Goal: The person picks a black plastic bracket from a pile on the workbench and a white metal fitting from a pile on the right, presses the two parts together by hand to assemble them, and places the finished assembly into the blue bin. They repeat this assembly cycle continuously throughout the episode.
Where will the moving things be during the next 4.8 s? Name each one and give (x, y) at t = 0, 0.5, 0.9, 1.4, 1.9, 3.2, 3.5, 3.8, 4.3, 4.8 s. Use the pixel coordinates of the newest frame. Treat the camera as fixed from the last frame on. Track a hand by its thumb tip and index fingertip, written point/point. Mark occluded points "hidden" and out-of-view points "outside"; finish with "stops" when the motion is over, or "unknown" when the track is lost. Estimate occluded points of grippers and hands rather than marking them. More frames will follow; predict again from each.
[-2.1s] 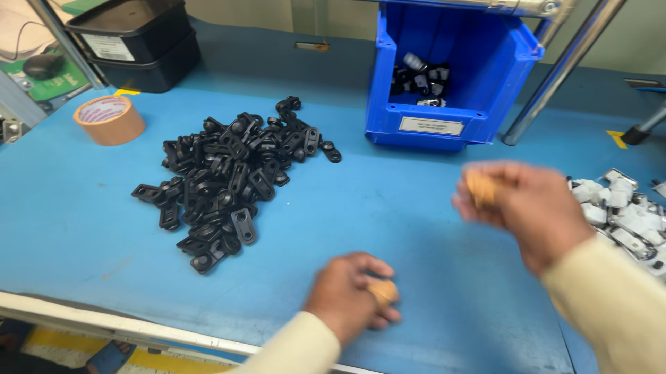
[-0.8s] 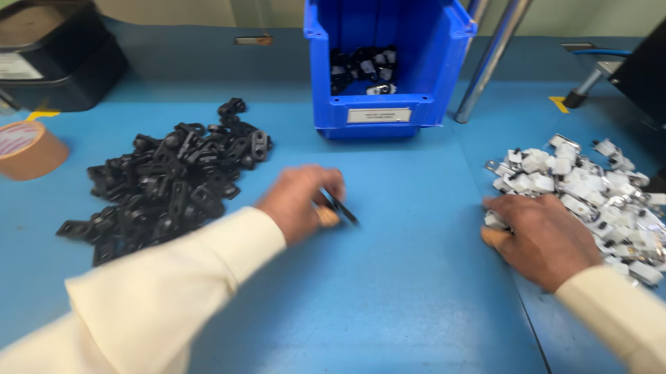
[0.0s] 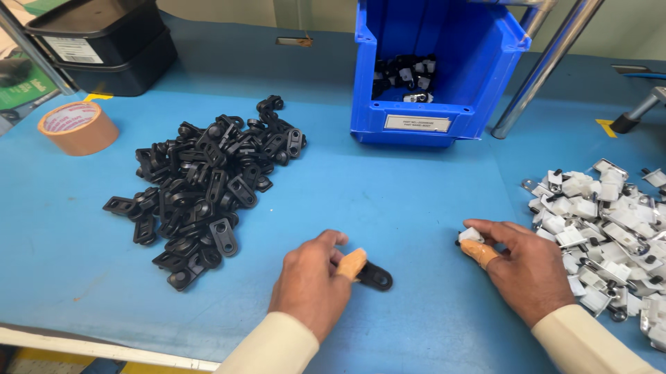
black plastic bracket: (373, 275) (404, 317) (427, 320) (396, 340) (405, 347) outside outside outside outside outside
white metal fitting: (469, 237) (448, 253) (434, 283) (410, 296) (412, 303) (425, 301) (422, 301) (424, 302) (419, 315) (419, 327)
left hand: (351, 266)/(347, 240) (392, 288)/(383, 283) (404, 301)/(398, 285) (384, 311)/(385, 318) (388, 305)/(394, 316) (412, 334)/(424, 343) (420, 346)/(419, 340) (437, 348)/(421, 317) (437, 363)/(426, 312) (433, 365)/(423, 324)
right hand: (462, 246)/(467, 221) (453, 271)/(452, 244) (435, 298)/(439, 277) (414, 317)/(417, 287) (429, 322)/(416, 291) (437, 320)/(431, 294) (437, 312)/(429, 302) (439, 320)/(432, 305) (443, 323)/(444, 334) (471, 361)/(452, 327)

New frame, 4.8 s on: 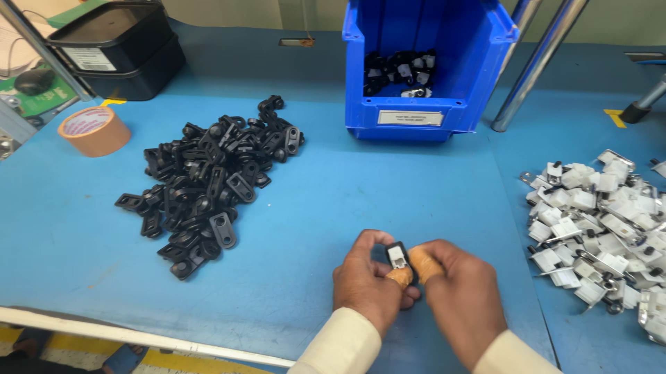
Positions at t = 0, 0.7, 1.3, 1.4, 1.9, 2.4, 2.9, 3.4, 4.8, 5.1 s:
black plastic bracket: (400, 262) (408, 265) (407, 273) (416, 277) (425, 262) (429, 264) (433, 280) (432, 286) hidden hidden
white metal fitting: (396, 257) (404, 261) (408, 267) (418, 276) (425, 262) (429, 260) (437, 279) (437, 284) hidden hidden
black plastic bracket: hidden hidden hidden hidden hidden hidden hidden hidden (209, 168) (197, 155)
left hand: (402, 274)/(396, 245) (404, 280)/(400, 248) (419, 284)/(400, 264) (413, 299)/(404, 271) (408, 275)/(418, 268) (417, 283)/(421, 274) (436, 299)/(428, 296) (438, 305)/(426, 301) (220, 186)/(218, 146) (217, 171)/(209, 153)
right hand: (434, 272)/(420, 249) (438, 266)/(424, 267) (439, 275)/(428, 275) (443, 273)/(432, 273) (449, 259)/(438, 265) (460, 271)/(442, 273) (466, 274)/(448, 272) (454, 265)/(445, 269) (442, 306)/(429, 286) (504, 328)/(497, 301)

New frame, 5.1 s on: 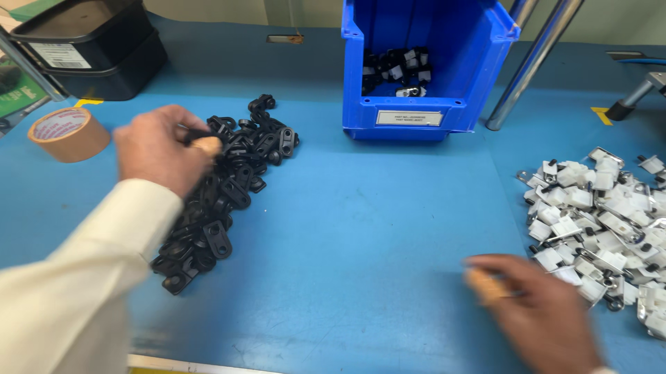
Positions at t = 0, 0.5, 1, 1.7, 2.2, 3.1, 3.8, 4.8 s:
black plastic bracket: (195, 135) (360, 259) (374, 255) (394, 255) (414, 259) (404, 266) (415, 271) (412, 274)
white metal fitting: (657, 320) (662, 320) (563, 280) (497, 268) (456, 247) (446, 249) (428, 238) (423, 228)
left hand: (215, 151)/(206, 134) (343, 267)/(346, 249) (357, 276)/(366, 248) (391, 269)/(381, 248) (404, 263)/(398, 243) (386, 254)/(385, 250) (399, 257)/(390, 257) (394, 265)/(396, 249)
right hand: (484, 291)/(478, 269) (598, 310)/(602, 286) (555, 291)/(565, 265) (505, 295)/(511, 256) (476, 279)/(477, 248) (418, 270)/(415, 241) (417, 256)/(414, 236) (431, 264)/(410, 236)

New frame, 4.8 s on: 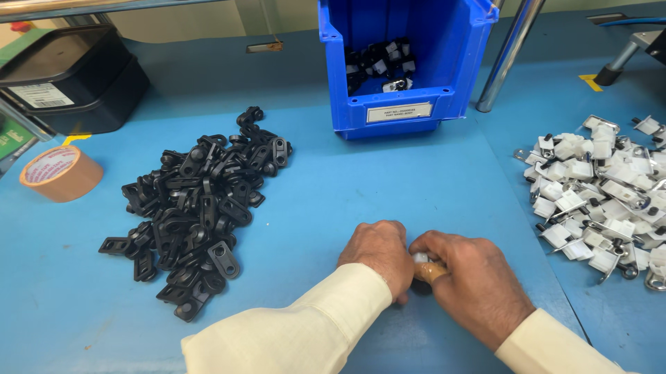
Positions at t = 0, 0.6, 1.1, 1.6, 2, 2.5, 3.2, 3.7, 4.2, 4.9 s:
black plastic bracket: (419, 280) (417, 273) (417, 276) (419, 278) (418, 274) (419, 270) (421, 271) (419, 269) (412, 264) (422, 268)
left hand: (399, 274)/(400, 256) (392, 276)/(397, 274) (397, 261)/(390, 253) (389, 259)/(397, 264) (388, 259)/(400, 260) (385, 261)/(400, 262) (394, 264)/(398, 262) (402, 269)/(401, 272) (398, 259)/(403, 269) (417, 267)/(418, 246)
right hand: (437, 269)/(412, 242) (437, 255)/(418, 238) (425, 267)/(418, 242) (421, 264)/(414, 245) (440, 263)/(403, 243) (417, 261)/(412, 244) (417, 260)/(414, 242) (421, 250)/(410, 236) (421, 253)/(422, 238) (443, 250)/(433, 250)

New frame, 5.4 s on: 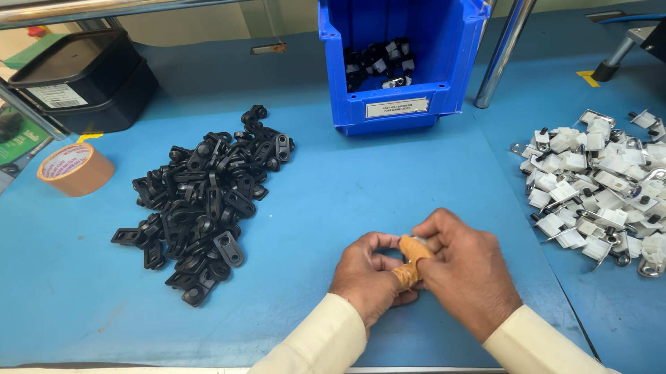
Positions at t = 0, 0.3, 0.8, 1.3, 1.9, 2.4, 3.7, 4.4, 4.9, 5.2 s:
black plastic bracket: (410, 264) (402, 256) (406, 257) (404, 254) (409, 246) (407, 251) (411, 226) (407, 240) (407, 261) (408, 258)
white metal fitting: (408, 256) (402, 252) (405, 255) (403, 252) (407, 242) (406, 252) (413, 225) (410, 240) (408, 261) (412, 258)
left hand: (417, 268)/(405, 244) (405, 269)/(399, 241) (406, 272)/(403, 246) (406, 275)/(402, 241) (405, 257)/(395, 230) (397, 264)/(392, 223) (399, 247)/(408, 235) (405, 249)/(401, 248) (390, 277)/(396, 252) (401, 268)/(397, 260)
right hand: (418, 255)/(415, 238) (421, 249)/(418, 252) (440, 265)/(420, 253) (429, 272)/(418, 266) (439, 255)/(424, 254) (432, 253)/(420, 238) (442, 236)/(427, 231) (429, 232)/(421, 237) (416, 245)/(411, 244) (426, 226)/(417, 241)

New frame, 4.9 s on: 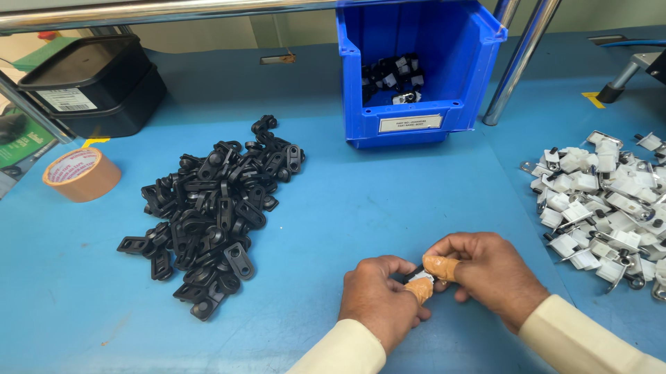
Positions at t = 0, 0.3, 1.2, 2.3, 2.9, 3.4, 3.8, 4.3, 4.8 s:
black plastic bracket: (423, 277) (423, 275) (419, 268) (430, 262) (428, 265) hidden hidden hidden hidden
white metal fitting: (424, 277) (427, 275) (423, 269) (433, 261) (430, 259) hidden hidden hidden hidden
black plastic bracket: (293, 159) (293, 159) (293, 159) (293, 159) (293, 159) (293, 159) (287, 161) (397, 240) (399, 268)
white metal fitting: hidden hidden hidden hidden hidden hidden (660, 280) (602, 275) (619, 286)
left hand: (407, 294)/(411, 268) (419, 285)/(412, 276) (404, 289)/(412, 274) (415, 279)/(424, 254) (414, 293)/(401, 254) (264, 188)/(262, 178) (289, 162)/(286, 147) (380, 233)/(383, 222) (382, 258)/(380, 247)
right hand: (431, 261)/(425, 260) (440, 242)/(430, 257) (441, 258)/(435, 261) (453, 251)/(441, 258) (438, 241)/(434, 248) (426, 276)/(418, 266) (428, 293)/(415, 274) (609, 311)/(625, 289) (619, 313)/(642, 289)

